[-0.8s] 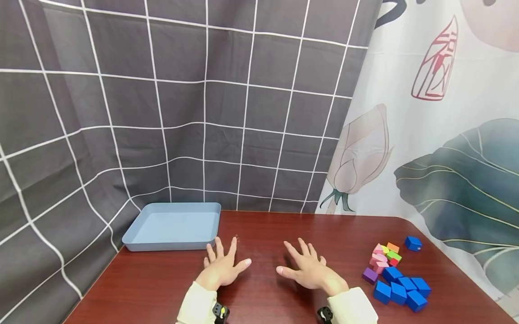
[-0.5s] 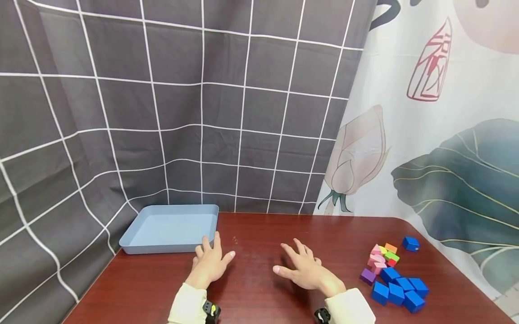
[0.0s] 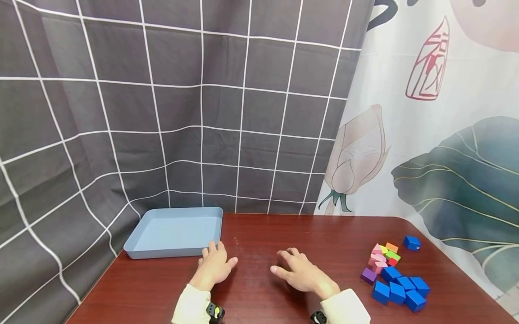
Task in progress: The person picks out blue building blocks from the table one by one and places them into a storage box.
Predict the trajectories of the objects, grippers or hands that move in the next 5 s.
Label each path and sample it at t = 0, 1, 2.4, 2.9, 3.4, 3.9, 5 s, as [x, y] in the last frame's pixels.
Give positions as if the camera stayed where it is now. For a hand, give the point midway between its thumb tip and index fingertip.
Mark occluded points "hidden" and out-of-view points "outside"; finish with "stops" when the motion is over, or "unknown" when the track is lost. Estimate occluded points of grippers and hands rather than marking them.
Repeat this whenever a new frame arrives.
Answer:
light blue storage tray: [176, 232] [213, 250] [244, 268] [247, 271] [257, 274] [266, 278] [274, 281]
left hand: [230, 252] [275, 276] [228, 266] [201, 271] [207, 281] [216, 278] [226, 277]
right hand: [278, 263] [282, 271] [296, 285] [305, 290] [316, 293] [323, 294] [391, 275]

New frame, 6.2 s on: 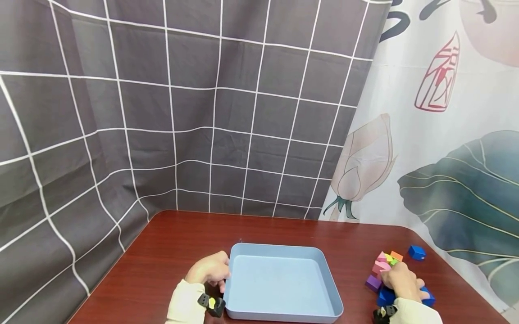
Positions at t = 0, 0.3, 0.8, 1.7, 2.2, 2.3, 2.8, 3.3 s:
blue cube block: hidden hidden hidden [326, 256] [311, 260] [309, 260] [297, 272] [287, 288]

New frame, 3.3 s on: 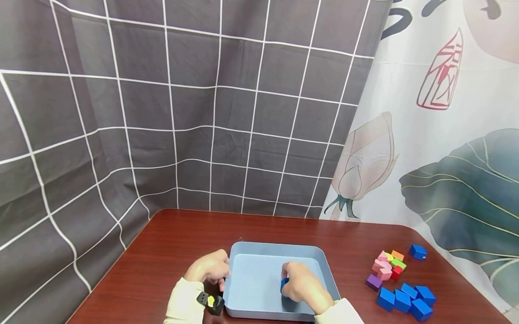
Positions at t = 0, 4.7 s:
blue cube block: [426, 295] [372, 261]
right hand: [290, 288] [378, 256]

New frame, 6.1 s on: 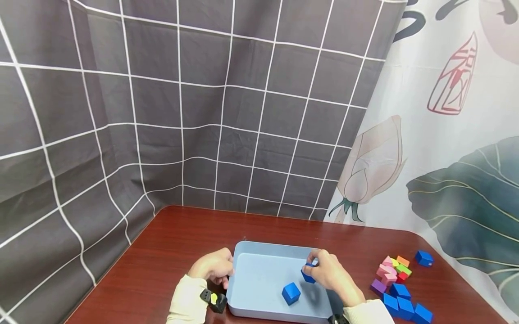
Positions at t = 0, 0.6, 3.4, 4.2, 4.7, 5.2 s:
blue cube block: [310, 273] [301, 289] [303, 293] stops
blue cube block: [401, 292] [401, 292] hidden hidden hidden [358, 278]
right hand: [310, 270] [301, 291] unknown

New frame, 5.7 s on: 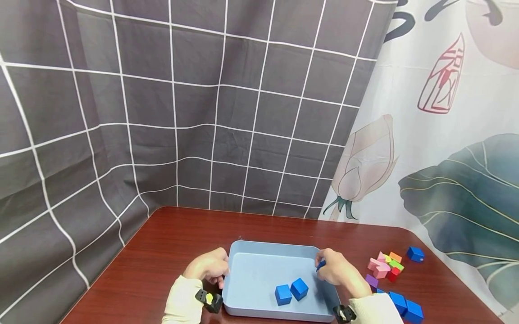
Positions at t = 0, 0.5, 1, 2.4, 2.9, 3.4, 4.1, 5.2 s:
blue cube block: [321, 267] [314, 290] [309, 303] stops
blue cube block: [381, 292] [381, 292] [381, 292] [381, 292] [381, 292] [375, 293] [367, 295] [310, 277]
right hand: [323, 274] [317, 300] [314, 306] [347, 290] [375, 292] unknown

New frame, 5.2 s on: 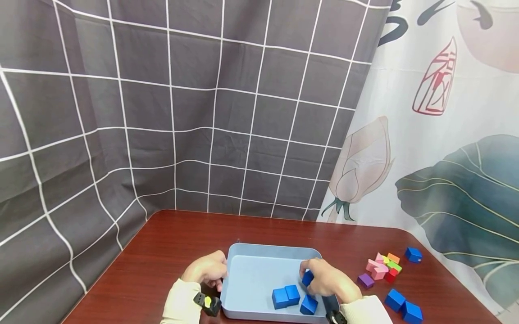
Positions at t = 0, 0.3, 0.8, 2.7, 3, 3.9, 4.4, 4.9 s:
blue cube block: [308, 278] [307, 285] [308, 288] [313, 291] stops
blue cube block: [395, 300] [395, 300] [395, 300] [395, 300] [395, 300] [382, 298] [375, 297] [344, 283]
right hand: [310, 287] [310, 294] [311, 297] [377, 299] [383, 297] unknown

